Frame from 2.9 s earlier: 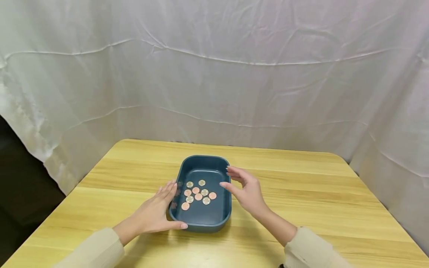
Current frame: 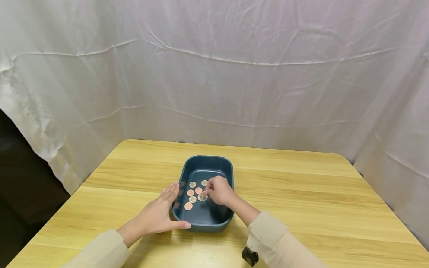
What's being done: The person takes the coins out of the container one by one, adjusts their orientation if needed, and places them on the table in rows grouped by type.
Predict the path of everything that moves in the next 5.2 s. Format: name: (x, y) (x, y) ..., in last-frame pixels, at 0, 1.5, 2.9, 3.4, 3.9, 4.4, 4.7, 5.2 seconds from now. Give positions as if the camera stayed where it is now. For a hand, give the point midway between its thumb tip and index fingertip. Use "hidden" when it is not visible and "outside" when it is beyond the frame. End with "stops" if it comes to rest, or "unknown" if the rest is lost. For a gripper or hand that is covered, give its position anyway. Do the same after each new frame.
gold coin: (203, 197) (253, 184) (252, 189) stops
right hand: (207, 193) (259, 184) (258, 185) (238, 170) (215, 170) (207, 179) (208, 188) (211, 193)

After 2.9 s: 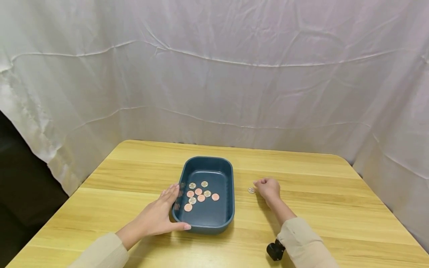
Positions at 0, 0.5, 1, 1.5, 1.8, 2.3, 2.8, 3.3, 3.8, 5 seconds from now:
gold coin: (207, 194) (207, 194) (207, 194) (207, 194) (207, 194) (207, 193) (208, 195) (206, 191) (214, 182) (263, 185)
right hand: (258, 186) (238, 171) (215, 171) (207, 180) (208, 189) (210, 194) (211, 196) (211, 189) (219, 180) (269, 185)

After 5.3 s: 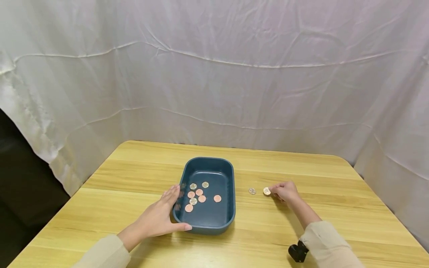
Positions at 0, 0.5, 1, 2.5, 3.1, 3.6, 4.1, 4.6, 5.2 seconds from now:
right hand: (272, 191) (273, 194) (275, 194) (218, 178) (216, 194) (219, 197) (219, 197) (218, 199) (213, 201)

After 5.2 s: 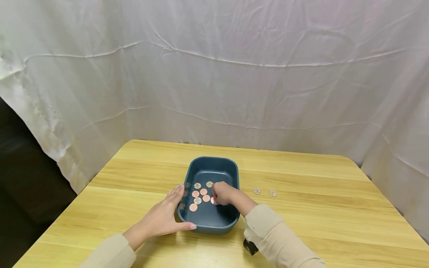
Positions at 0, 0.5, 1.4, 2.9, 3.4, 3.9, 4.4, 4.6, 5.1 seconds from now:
copper coin: (214, 200) (213, 201) (229, 186) (259, 204) stops
right hand: (217, 201) (218, 198) (235, 185) (267, 205) (269, 205) (257, 189) (233, 181) (222, 181) (208, 186)

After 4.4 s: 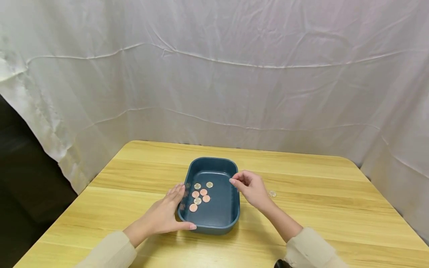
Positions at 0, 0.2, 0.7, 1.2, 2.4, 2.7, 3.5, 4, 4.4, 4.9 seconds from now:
copper coin: (206, 199) (206, 199) (206, 199) (206, 199) (207, 200) (206, 198) (226, 189) (251, 192) (269, 198) (275, 207)
right hand: (233, 181) (222, 182) (208, 187) (207, 198) (211, 198) (212, 195) (231, 187) (256, 191) (274, 199) (281, 207)

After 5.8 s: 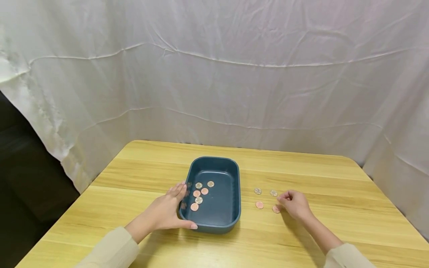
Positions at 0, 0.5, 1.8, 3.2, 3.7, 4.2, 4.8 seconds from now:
copper coin: (194, 207) (194, 207) (194, 207) (197, 207) (200, 206) (202, 200) (215, 194)
right hand: (281, 201) (263, 190) (198, 195) (200, 205) (204, 203) (208, 197) (221, 192)

